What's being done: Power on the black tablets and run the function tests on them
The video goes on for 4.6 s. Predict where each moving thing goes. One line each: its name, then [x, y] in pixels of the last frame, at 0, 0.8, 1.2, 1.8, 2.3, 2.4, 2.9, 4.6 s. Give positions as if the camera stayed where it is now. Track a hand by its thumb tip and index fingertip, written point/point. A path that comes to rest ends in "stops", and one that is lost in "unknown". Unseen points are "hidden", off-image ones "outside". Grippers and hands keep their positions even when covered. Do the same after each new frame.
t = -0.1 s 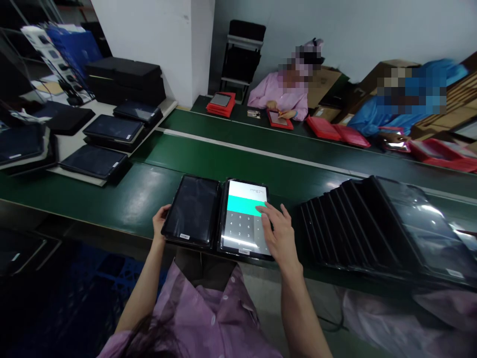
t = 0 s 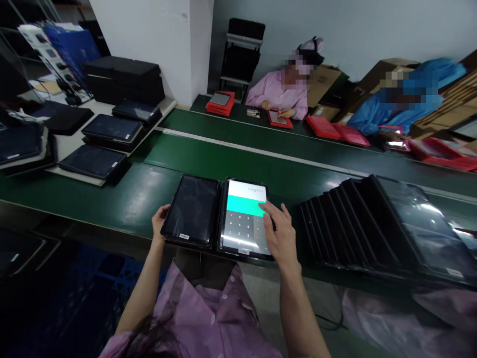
right hand: [265, 215]/[258, 206] [268, 204]/[259, 197] [274, 199]/[278, 185] [268, 204]/[272, 189] [265, 200]/[265, 190] [263, 200]/[259, 193] [265, 203]/[256, 197] [277, 225]/[266, 218]

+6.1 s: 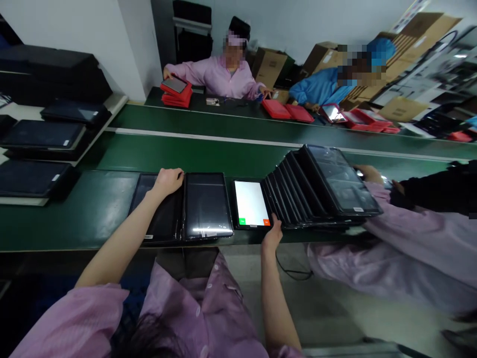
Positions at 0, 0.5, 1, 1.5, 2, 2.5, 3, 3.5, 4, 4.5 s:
left hand: [183, 174]/[182, 175] [183, 180]/[186, 179] [184, 180]/[188, 177] [185, 178]/[189, 174] [174, 170]/[177, 165] [145, 199]/[138, 190] [131, 213]/[134, 211] [139, 217]/[123, 205] [133, 228]/[131, 219] [139, 234]/[131, 219]
right hand: [282, 220]/[273, 211] [216, 188]/[224, 175] [219, 188]/[225, 177] [211, 232]/[231, 201] [208, 233]/[225, 200] [206, 216]/[201, 207] [213, 232]/[205, 220] [217, 233]/[206, 226] [218, 240]/[206, 235] [216, 230]/[204, 222]

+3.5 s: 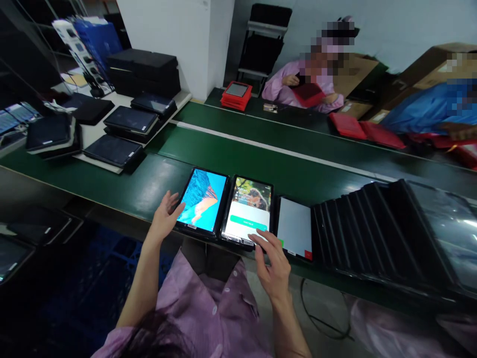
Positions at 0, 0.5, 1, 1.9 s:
left hand: [187, 206]/[174, 190] [179, 214]/[177, 204] [183, 220]/[177, 204] [158, 207]/[176, 209]
right hand: [259, 247]/[250, 236] [259, 255]/[248, 245] [257, 243]/[248, 231] [264, 239]/[255, 226]

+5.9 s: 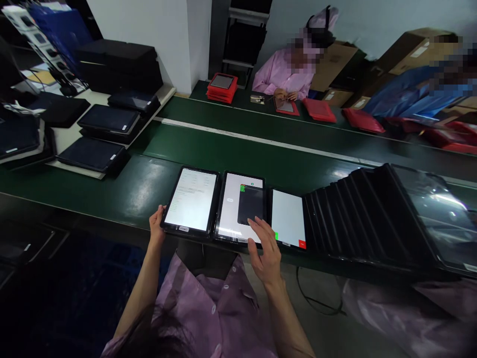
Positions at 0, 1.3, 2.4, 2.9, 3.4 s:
right hand: [251, 238]/[250, 223] [254, 235]/[255, 220] [256, 244]/[248, 235] [259, 221]/[268, 204] [252, 193]/[267, 184]

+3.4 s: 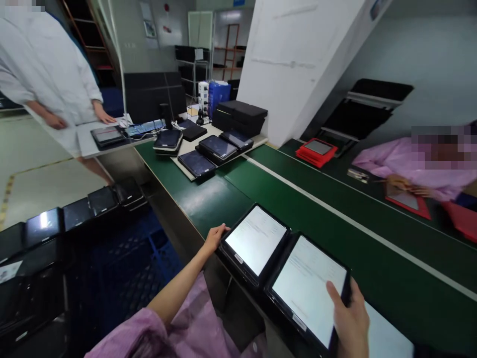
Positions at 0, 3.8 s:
left hand: [224, 220]/[230, 230] [234, 226]/[229, 232]
right hand: [327, 276]/[349, 279] [319, 271]/[313, 261]

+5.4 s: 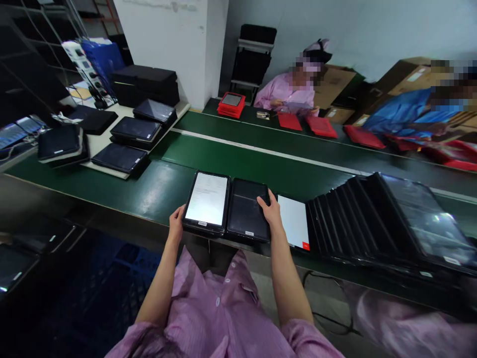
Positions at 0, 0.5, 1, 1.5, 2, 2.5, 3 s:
left hand: [183, 207]/[187, 207] [185, 186]/[192, 192] [185, 194]/[191, 195] [184, 205]/[188, 204] [191, 220]/[188, 209] [194, 219]/[188, 206] [198, 209]/[188, 202]
right hand: [257, 196]/[265, 187] [262, 208]/[268, 200] [258, 222]/[270, 206] [270, 214]/[269, 204] [256, 246]/[250, 232] [254, 239]/[248, 227] [253, 233]/[247, 222]

